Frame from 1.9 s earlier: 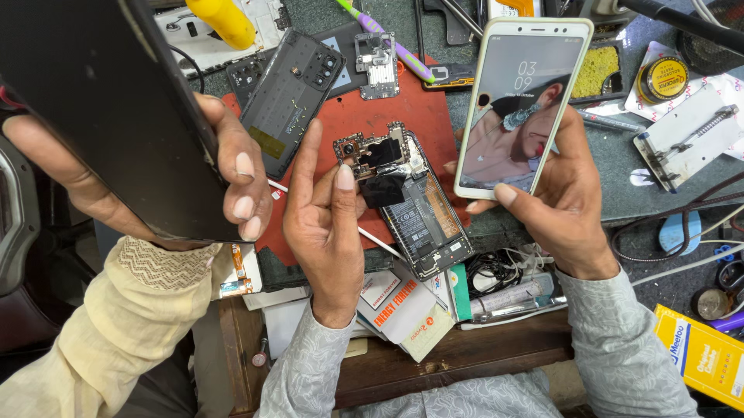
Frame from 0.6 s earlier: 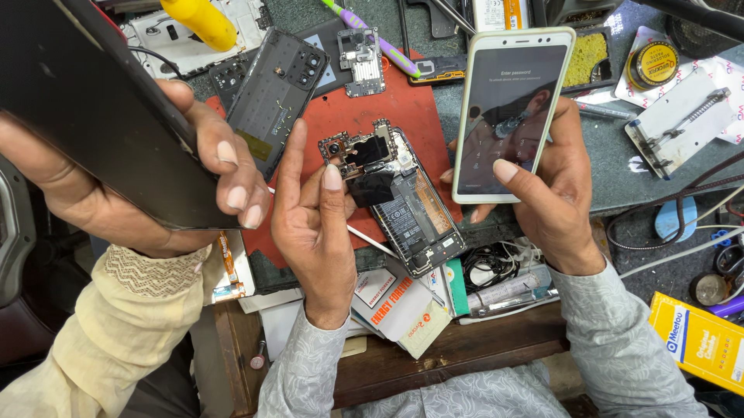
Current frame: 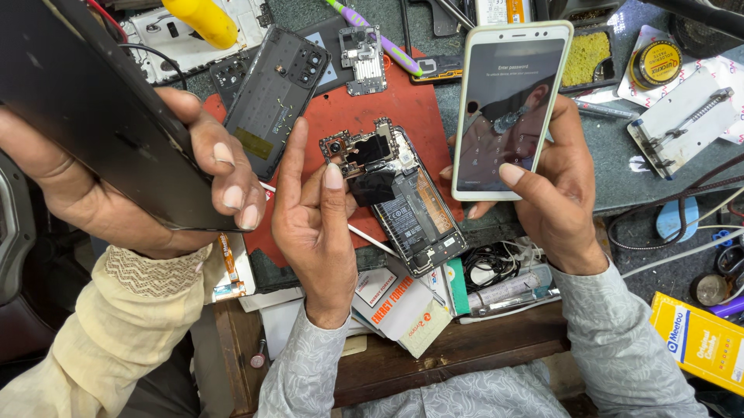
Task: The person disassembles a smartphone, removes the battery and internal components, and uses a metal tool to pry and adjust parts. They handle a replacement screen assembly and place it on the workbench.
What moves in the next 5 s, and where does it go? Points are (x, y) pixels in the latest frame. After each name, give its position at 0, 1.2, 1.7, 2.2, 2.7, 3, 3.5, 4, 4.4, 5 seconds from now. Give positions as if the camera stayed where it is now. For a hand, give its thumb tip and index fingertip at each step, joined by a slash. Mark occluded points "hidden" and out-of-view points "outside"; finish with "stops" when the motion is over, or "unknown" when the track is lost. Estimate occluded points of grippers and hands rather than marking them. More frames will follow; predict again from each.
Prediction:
white smartphone in pale case: (510, 110) (520, 123) (515, 118) (514, 117) (510, 116) (506, 114) (496, 112) (474, 123) stops
phone motherboard with black foil flap: (363, 149) (365, 148) (365, 149) (365, 150) (366, 150) (366, 150) (370, 153) (387, 167) (391, 170) (387, 174)
left hand: (335, 174)/(301, 124) (338, 175)/(302, 127) (338, 174)/(304, 125) (338, 174)/(303, 125) (339, 173)/(304, 124) (337, 176)/(304, 128) (339, 176)/(313, 129) (339, 169)/(349, 119) (27, 119)/(202, 133) (25, 109)/(192, 117)
right hand: (506, 168)/(520, 102) (513, 150)/(530, 118) (530, 148)/(527, 111) (503, 159)/(523, 120) (521, 157)/(517, 108) (520, 158)/(516, 108) (529, 120)/(518, 90) (425, 200)/(430, 175) (399, 197)/(396, 172) (398, 200)/(397, 183)

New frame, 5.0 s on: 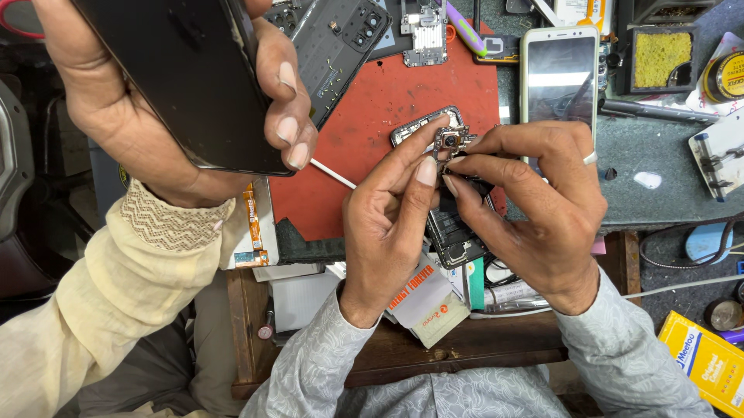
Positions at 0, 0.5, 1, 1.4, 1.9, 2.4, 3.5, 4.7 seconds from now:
phone motherboard with black foil flap: (459, 149) (457, 146) (366, 110) (378, 113) (447, 144) (470, 160) (474, 161) (473, 169)
tiny camera module: hidden (497, 155) (527, 138) (512, 148) (478, 172) (462, 173) hidden hidden
left hand: outside/(237, 42) outside/(254, 40) (1, 33)/(223, 61) (52, 81)/(237, 104) outside/(223, 83) outside/(223, 51) outside/(238, 72) outside/(243, 73)
right hand: (454, 178)/(464, 160) (495, 159)/(519, 143) (532, 147)/(549, 135) (514, 156)/(531, 144) (480, 174)/(500, 162) (465, 180)/(480, 163) (468, 181)/(479, 167) (503, 156)/(510, 140)

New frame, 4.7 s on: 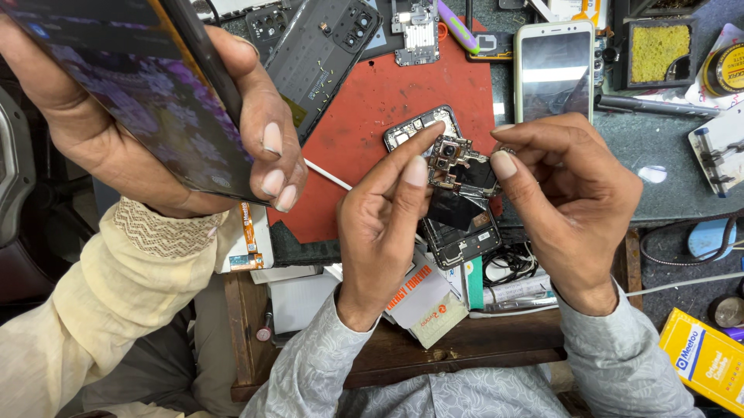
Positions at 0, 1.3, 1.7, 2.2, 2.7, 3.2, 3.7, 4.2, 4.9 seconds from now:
phone motherboard with black foil flap: (468, 170) (344, 129) (318, 132) (410, 127) (480, 148) (492, 150) (493, 154) (487, 162) (486, 161)
left hand: outside/(234, 75) outside/(224, 61) (15, 12)/(227, 59) (19, 9)/(217, 49) outside/(198, 30) outside/(211, 39) outside/(220, 30) outside (439, 181)/(389, 101)
right hand: (500, 156)/(507, 139) (336, 50)/(344, 19) (324, 43)/(330, 26) (456, 107)/(464, 91) (474, 181)/(487, 160) (472, 186)/(486, 169) (471, 187)/(482, 174) (466, 194)/(496, 164) (523, 150)/(535, 127)

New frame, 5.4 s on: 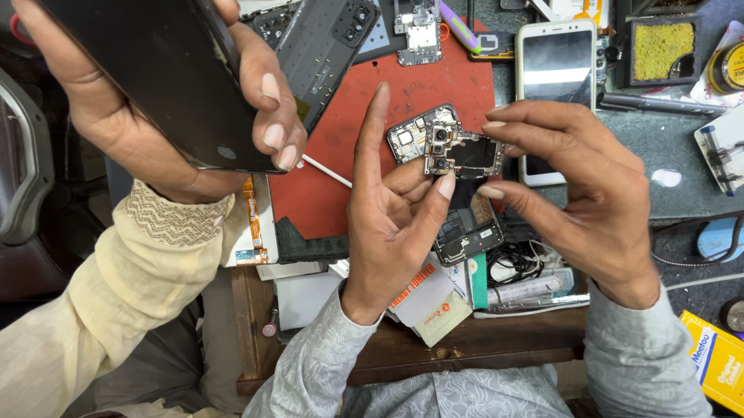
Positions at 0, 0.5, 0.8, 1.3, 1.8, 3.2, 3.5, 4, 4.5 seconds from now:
phone motherboard with black foil flap: (466, 153) (465, 207) (473, 225) (517, 95) (489, 164) (479, 168) (469, 165) (443, 151) (433, 141)
left hand: (442, 184)/(375, 95) (447, 225)/(400, 147) (450, 247)/(409, 172) (449, 207)/(425, 154) (414, 158)/(409, 113) (426, 122)/(416, 102) (430, 116)/(419, 96) (423, 189)/(410, 138) (412, 173)/(399, 137)
right hand: (485, 186)/(495, 124) (507, 228)/(487, 183) (517, 221)/(501, 191) (564, 86)/(560, 58) (521, 142)/(505, 129) (506, 143)/(493, 133) (497, 140)/(483, 127) (470, 126)/(461, 119) (476, 121)/(465, 105)

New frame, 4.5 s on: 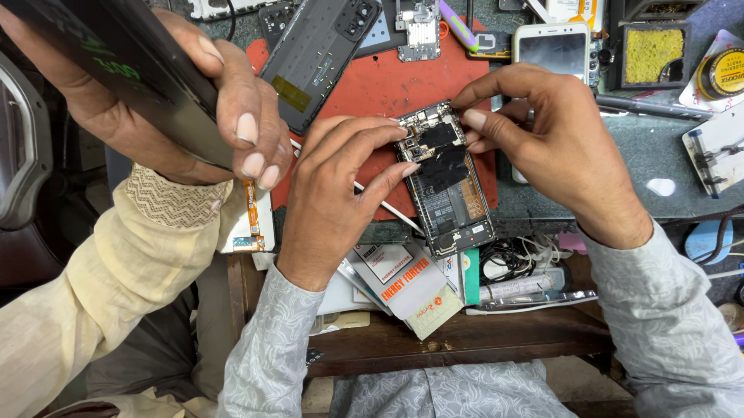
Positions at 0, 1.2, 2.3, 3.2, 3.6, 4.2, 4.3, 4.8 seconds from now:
phone motherboard with black foil flap: (430, 137) (427, 130) (425, 123) (424, 123) stops
left hand: (409, 167)/(398, 131) (398, 156)/(395, 116) (403, 149)/(392, 107) (399, 160)/(420, 117) (403, 149)/(411, 116) (402, 151)/(405, 113) (400, 154)/(406, 114) (401, 160)/(411, 131)
right hand: (472, 118)/(462, 103) (468, 154)/(458, 112) (458, 164)/(470, 131) (451, 153)/(462, 131) (456, 178)/(452, 133) (444, 188)/(439, 141) (445, 187)/(443, 140) (447, 189)/(446, 142)

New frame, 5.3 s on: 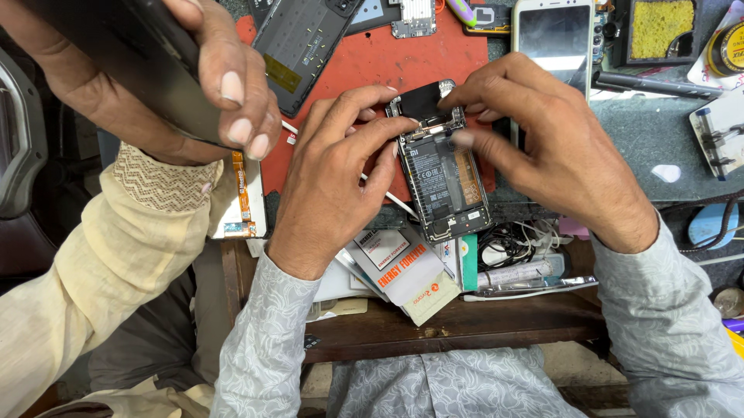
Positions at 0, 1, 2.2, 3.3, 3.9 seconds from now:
phone motherboard with black foil flap: (427, 111) (428, 116) (428, 119) (427, 143) (459, 289)
opened phone chassis with battery: (438, 161) (439, 168) (439, 166) (445, 192) (453, 324)
left hand: (394, 149)/(409, 123) (368, 167)/(387, 92) (366, 161)/(376, 87) (445, 256)/(418, 226) (417, 312)/(423, 268)
right hand: (457, 143)/(453, 106) (440, 164)/(448, 77) (440, 197)/(441, 112) (448, 124)/(437, 97) (481, 267)/(453, 256)

